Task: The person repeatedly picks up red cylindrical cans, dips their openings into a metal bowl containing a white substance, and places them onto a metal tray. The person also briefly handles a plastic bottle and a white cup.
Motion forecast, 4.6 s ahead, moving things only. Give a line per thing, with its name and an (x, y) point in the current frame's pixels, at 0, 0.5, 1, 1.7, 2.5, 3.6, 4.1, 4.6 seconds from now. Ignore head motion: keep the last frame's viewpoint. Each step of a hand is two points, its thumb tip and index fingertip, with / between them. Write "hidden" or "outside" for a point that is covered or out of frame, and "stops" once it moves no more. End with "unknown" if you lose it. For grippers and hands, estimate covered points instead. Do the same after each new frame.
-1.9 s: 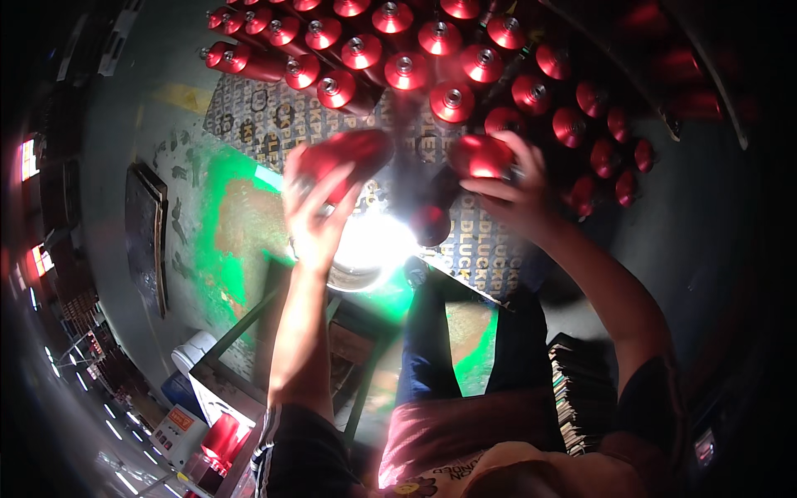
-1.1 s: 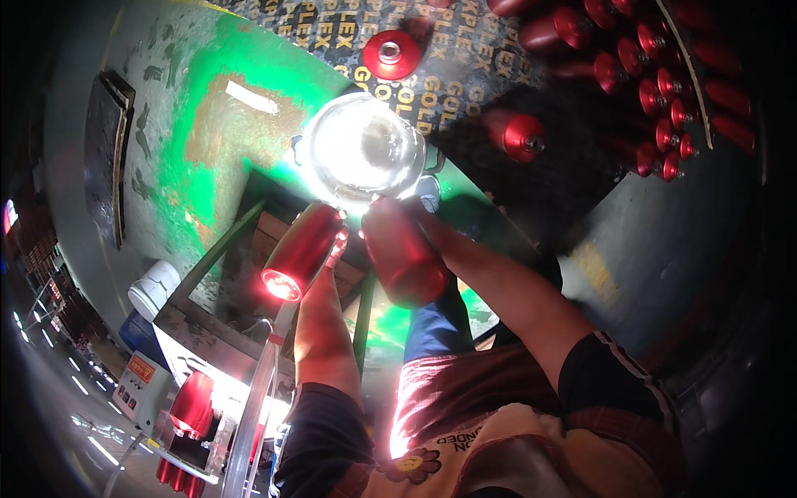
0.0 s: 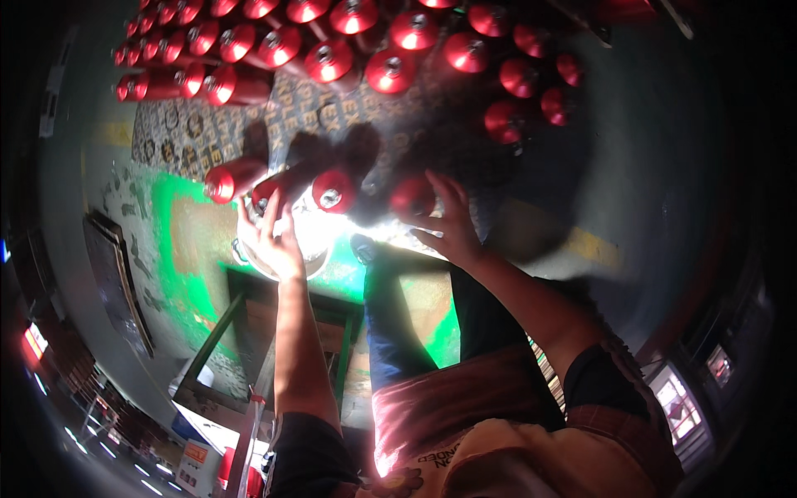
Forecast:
red metal can: (504, 121) (506, 113) (430, 286) (239, 331) (364, 249) (383, 250) stops
red metal can: (557, 106) (551, 102) (515, 244) (269, 338) (497, 183) (487, 187) stops
red metal can: hidden hidden hidden hidden hidden (353, 132) (266, 338) (250, 343)
red metal can: hidden hidden hidden hidden hidden (559, 103) (318, 347) (271, 363)
left hand: (280, 210)/(272, 193) (510, 141)/(525, 124) (390, 287)/(385, 252) (231, 302)/(242, 290) (392, 256)/(388, 243) (350, 163)/(333, 131) (264, 308)/(276, 304) (254, 318)/(260, 311)
right hand: (424, 225)/(412, 216) (527, 120)/(531, 99) (535, 231)/(525, 211) (266, 294)/(259, 297) (482, 202)/(479, 187) (563, 132)/(570, 103) (304, 301)/(289, 298) (251, 336)/(244, 334)

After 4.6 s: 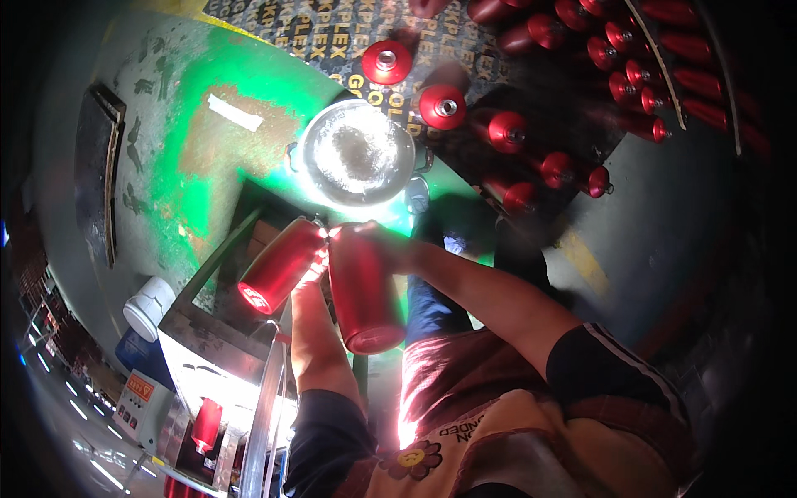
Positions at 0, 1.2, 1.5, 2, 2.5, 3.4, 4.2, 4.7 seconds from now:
red metal can: (281, 265) (570, 119) stops
red metal can: (365, 289) (624, 161) stops
red metal can: (621, 87) (621, 87) (615, 87) (607, 126) (312, 269) (386, 152) (490, 76) (490, 76)
red metal can: (666, 131) (666, 131) (652, 124) (677, 196) (417, 275) (647, 166) (623, 119) (623, 119)
left hand: (297, 236)/(309, 229) (581, 131)/(596, 123) (604, 103)/(619, 94) (589, 124)/(564, 68) (314, 242)/(337, 225) (299, 94)/(308, 63) (547, 78)/(566, 60) (587, 73)/(602, 61)
right hand: (352, 249)/(333, 246) (621, 161)/(631, 146) (634, 124)/(644, 111) (691, 216)/(696, 198) (429, 213)/(401, 206) (686, 173)/(686, 145) (633, 117)/(641, 101) (627, 97)/(639, 83)

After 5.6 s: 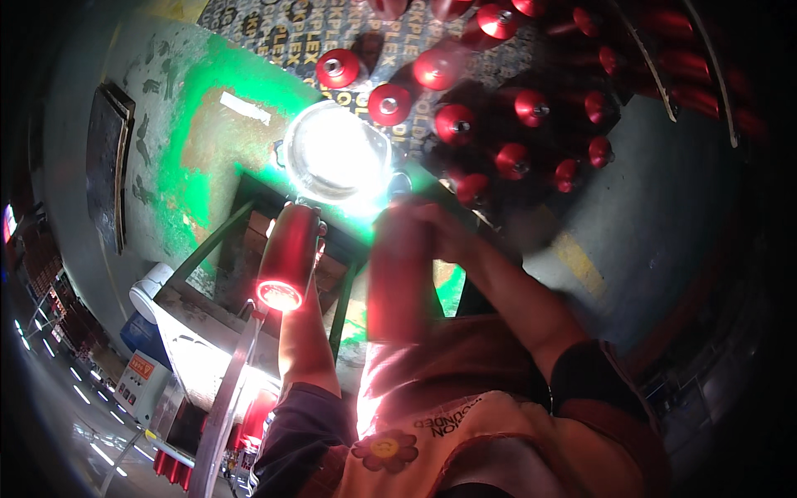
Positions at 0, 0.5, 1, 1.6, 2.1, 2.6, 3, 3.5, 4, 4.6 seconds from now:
red metal can: (567, 174) (567, 174) (567, 174) (567, 174) (564, 168) (537, 227) (441, 360) (332, 462) (209, 487) (198, 373)
red metal can: (599, 151) (599, 151) (599, 151) (599, 151) (599, 151) (589, 222) (521, 363) (378, 455) (245, 471) (189, 438)
red metal can: (289, 255) (259, 248) (382, 256) (508, 204) (526, 184) hidden hidden hidden (231, 478) hidden
red metal can: (401, 274) (326, 292) (502, 264) (565, 209) (585, 197) (579, 264) (511, 366) (411, 460) (283, 476) (215, 447)
left hand: (276, 206)/(309, 202) (261, 221)/(284, 204) (364, 229)/(365, 208) (515, 220)/(525, 212) (554, 191)/(560, 174) (529, 245)/(533, 237) (425, 396)/(439, 391) (331, 482)/(324, 479) outside/(208, 497) (178, 393)/(174, 391)
right hand: (415, 213)/(386, 208) (312, 233)/(291, 237) (516, 257)/(515, 238) (544, 215)/(550, 205) (586, 165)/(601, 156) (576, 241)/(588, 236) (516, 365)/(524, 354) (403, 448)/(397, 447) (264, 477)/(252, 476) (192, 446)/(181, 441)

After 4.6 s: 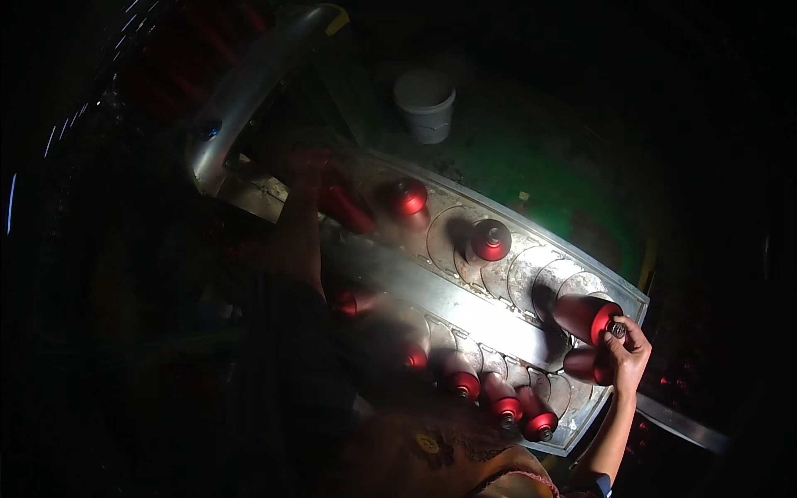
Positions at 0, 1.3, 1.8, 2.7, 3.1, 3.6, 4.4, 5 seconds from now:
red metal can: (624, 418) (624, 418) (624, 418) (624, 418) (624, 418) (607, 458) outside (463, 491)
red metal can: hidden hidden hidden (621, 410) (620, 413) (618, 424) (512, 463) (333, 468)
red metal can: hidden hidden hidden hidden (588, 455) (584, 468) outside (524, 486)
red metal can: (342, 202) (539, 390) (539, 390) hidden hidden hidden hidden hidden
red metal can: (636, 410) (636, 410) (636, 410) (636, 410) (636, 410) (622, 447) (573, 482) (381, 449)
red metal can: (585, 317) (618, 360) (618, 360) hidden hidden hidden hidden hidden
red metal can: (588, 365) (578, 426) (628, 434) hidden hidden hidden hidden hidden
left hand: (315, 153)/(312, 142) (501, 449)/(509, 447) outside (642, 430)/(645, 430) (643, 436)/(649, 430) (633, 456)/(634, 452) outside outside/(369, 493)
right hand: (606, 336)/(615, 320) (565, 444)/(573, 439) outside (631, 450)/(633, 444) (616, 453)/(623, 453) (613, 463)/(612, 463) outside outside

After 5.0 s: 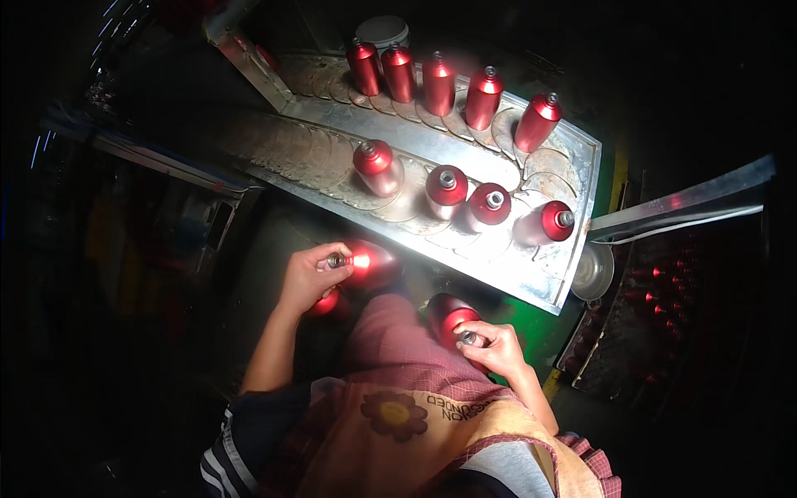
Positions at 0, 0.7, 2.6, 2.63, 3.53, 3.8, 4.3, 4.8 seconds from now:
red metal can: hidden hidden (648, 315) (647, 316) (643, 308) (641, 305) (654, 347) (617, 339)
red metal can: (453, 320) (355, 148) hidden hidden hidden hidden hidden hidden
red metal can: (651, 270) (651, 270) (651, 270) (651, 270) (651, 293) (655, 297) (671, 344) (634, 387)
red metal can: (324, 299) (278, 159) hidden hidden hidden hidden hidden hidden
red metal can: (532, 352) (399, 188) hidden hidden hidden hidden hidden hidden
red metal can: (367, 261) (305, 132) hidden hidden hidden hidden hidden hidden
red metal can: (653, 307) (653, 307) (653, 307) (658, 329) (642, 396) (633, 394) (631, 416) (606, 431)
red metal can: (648, 379) (648, 379) (648, 379) (648, 379) (649, 396) (644, 397) (642, 403) (621, 406)
left hand: (350, 271)/(349, 260) (306, 123)/(310, 115) (659, 318)/(660, 316) (658, 318)/(660, 317) (655, 297)/(655, 291) (656, 300)/(656, 295) (662, 345)/(664, 340) (628, 392)/(632, 376)
right hand: (461, 347)/(460, 331) (376, 162)/(379, 143) (666, 337)/(669, 337) (667, 332)/(670, 332) (647, 394)/(649, 400) (643, 398)/(643, 400) (638, 412)/(642, 411) (621, 412)/(627, 407)

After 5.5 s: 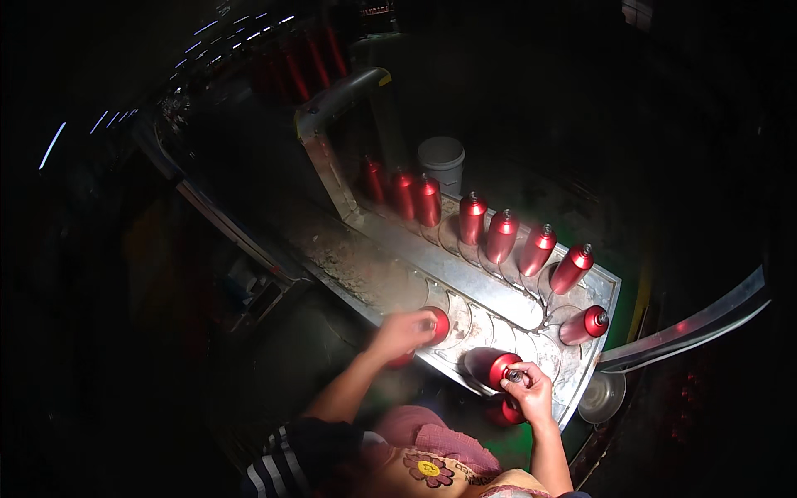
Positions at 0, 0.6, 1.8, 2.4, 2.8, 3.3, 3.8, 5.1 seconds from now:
red metal can: (398, 355) (411, 293) hidden hidden hidden hidden hidden hidden
red metal can: (431, 325) (465, 315) hidden hidden hidden hidden hidden hidden
red metal can: (504, 408) (545, 368) hidden hidden hidden hidden hidden hidden
red metal can: (494, 369) (515, 347) hidden hidden hidden hidden hidden hidden
red metal can: (702, 398) (702, 398) (702, 398) (693, 400) (690, 399) (632, 402) (622, 390) (678, 398)
red metal can: (681, 434) (681, 434) (681, 434) (678, 440) (674, 446) (630, 439) (619, 431) (658, 449)
left hand: (434, 332)/(436, 323) (435, 263)/(440, 253) (657, 416)/(657, 415) (675, 410)/(685, 407) (673, 406)/(680, 401) (620, 387)/(616, 398) (608, 384)/(612, 394) (674, 433)/(682, 432)
right hand: (502, 383)/(510, 370) (549, 338)/(557, 323) outside (665, 439)/(675, 435) (662, 448)/(670, 443) (633, 432)/(627, 427) (626, 416)/(616, 411) (670, 446)/(681, 441)

